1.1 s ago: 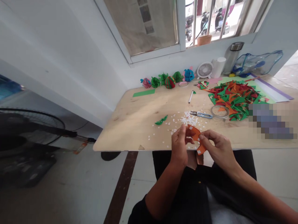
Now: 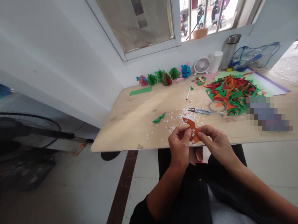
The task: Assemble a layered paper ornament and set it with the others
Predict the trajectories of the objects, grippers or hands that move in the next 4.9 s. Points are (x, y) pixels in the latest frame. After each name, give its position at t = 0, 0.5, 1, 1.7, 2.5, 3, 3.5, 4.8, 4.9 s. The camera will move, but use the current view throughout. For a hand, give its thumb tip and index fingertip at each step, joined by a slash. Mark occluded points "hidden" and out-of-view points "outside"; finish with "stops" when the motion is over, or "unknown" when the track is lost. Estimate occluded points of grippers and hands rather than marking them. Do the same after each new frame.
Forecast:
orange paper cutout: (193, 129) (193, 127) (192, 128) (187, 127) (190, 124) (188, 122) stops
left hand: (192, 129)/(190, 130) (191, 128)/(189, 130) (193, 131)/(193, 131) (187, 127)/(186, 128) (191, 127)/(191, 127) (189, 125)/(190, 126) (188, 124)/(189, 126) stops
right hand: (196, 133)/(196, 135) (193, 133)/(192, 128) (194, 133)/(194, 132) (195, 128)/(195, 127) (193, 129)/(193, 132) (192, 127)/(191, 132) (190, 126)/(190, 131) (187, 123)/(190, 127) (187, 123)/(190, 126)

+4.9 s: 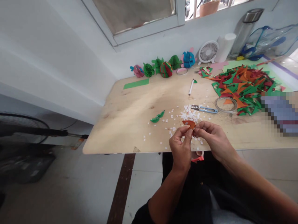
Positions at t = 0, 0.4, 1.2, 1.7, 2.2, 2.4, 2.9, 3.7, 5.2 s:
orange paper cutout: (191, 125) (189, 124) (187, 124) (188, 125) (186, 125) (185, 125) (186, 126) (183, 125) (193, 134)
left hand: (192, 130)/(192, 129) (191, 128)/(191, 128) (190, 130)/(189, 128) (188, 131)/(189, 129) (186, 129)/(187, 129) (186, 129)/(187, 129) (185, 131)/(187, 129) (182, 125)/(181, 125) (183, 126)/(185, 123)
right hand: (193, 129)/(196, 132) (193, 127)/(194, 132) (190, 129)/(193, 134) (190, 129)/(194, 133) (187, 131)/(191, 133) (188, 130)/(190, 135) (187, 130)/(190, 133) (197, 126)/(199, 126) (188, 124)/(189, 128)

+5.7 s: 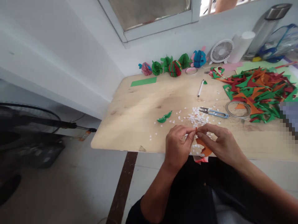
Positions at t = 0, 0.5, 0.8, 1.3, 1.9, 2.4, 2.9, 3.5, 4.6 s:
orange paper cutout: (203, 143) (201, 142) (201, 141) (204, 139) (201, 136) (200, 135) (201, 135) (197, 126) (203, 119)
left hand: (195, 131)/(198, 133) (195, 131)/(197, 133) (192, 131)/(196, 132) (189, 127)/(189, 126) (194, 126)/(196, 124) (195, 128)/(197, 127) (191, 121)/(196, 123) (195, 128)/(194, 127) (197, 132)/(199, 130)
right hand: (198, 133)/(198, 137) (197, 132)/(198, 138) (197, 132)/(197, 138) (198, 129)/(199, 134) (198, 128)/(197, 130) (199, 128)/(198, 130) (199, 126)/(199, 130) (198, 131)/(199, 135) (199, 130)/(198, 133)

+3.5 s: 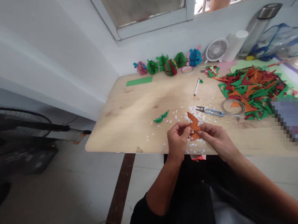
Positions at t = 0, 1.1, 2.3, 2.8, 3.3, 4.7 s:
orange paper cutout: (194, 126) (199, 118) (199, 118) (199, 118) (200, 119) (202, 118)
left hand: (192, 127)/(191, 127) (194, 132)/(196, 129) (191, 131)/(193, 130) (193, 130)/(194, 133) (192, 133)/(194, 135) (186, 135)/(188, 133)

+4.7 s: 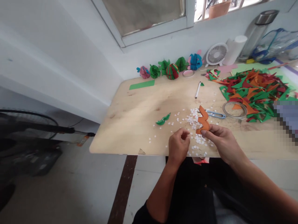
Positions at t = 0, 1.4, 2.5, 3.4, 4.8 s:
orange paper cutout: (203, 120) (196, 119) (200, 123) hidden hidden
green paper cutout: (163, 119) (190, 128) (191, 131) (196, 128) (195, 130)
left hand: (188, 137)/(190, 135) (189, 134)/(191, 138) (190, 131)/(186, 132) (197, 130)/(193, 131) (194, 127)/(193, 127)
right hand: (201, 130)/(201, 133) (193, 129)/(190, 130) (197, 133)/(197, 138) (197, 138)/(195, 141) (198, 133)/(197, 136)

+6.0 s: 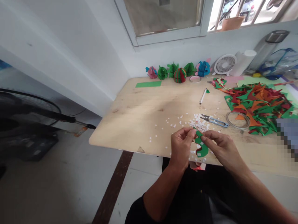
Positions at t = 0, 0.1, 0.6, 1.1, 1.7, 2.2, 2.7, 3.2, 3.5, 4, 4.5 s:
orange paper cutout: (201, 146) (201, 146) (205, 157) (207, 159) (200, 152) (197, 149) (200, 151) hidden hidden hidden hidden
green paper cutout: (201, 143) (201, 143) (207, 150) (207, 151) (200, 147) (198, 145) (201, 146) (202, 139) (201, 136) (199, 131) (201, 129)
left hand: (197, 130)/(199, 134) (197, 129)/(199, 134) (198, 132)/(198, 131) (195, 132)/(193, 133) (195, 132)/(195, 138) (196, 130)/(195, 134) (194, 131)/(197, 135) (204, 142)/(201, 140) (205, 147)/(203, 147) (201, 144)/(200, 142) (201, 143)/(198, 140)
right hand: (201, 137)/(199, 142) (200, 137)/(200, 142) (203, 141)/(202, 141) (204, 143)/(204, 141) (199, 141)/(199, 148) (199, 140)/(198, 144) (200, 138)/(199, 142) (201, 131)/(202, 135) (202, 130)/(204, 133) (200, 135)/(201, 138) (200, 137)/(201, 139)

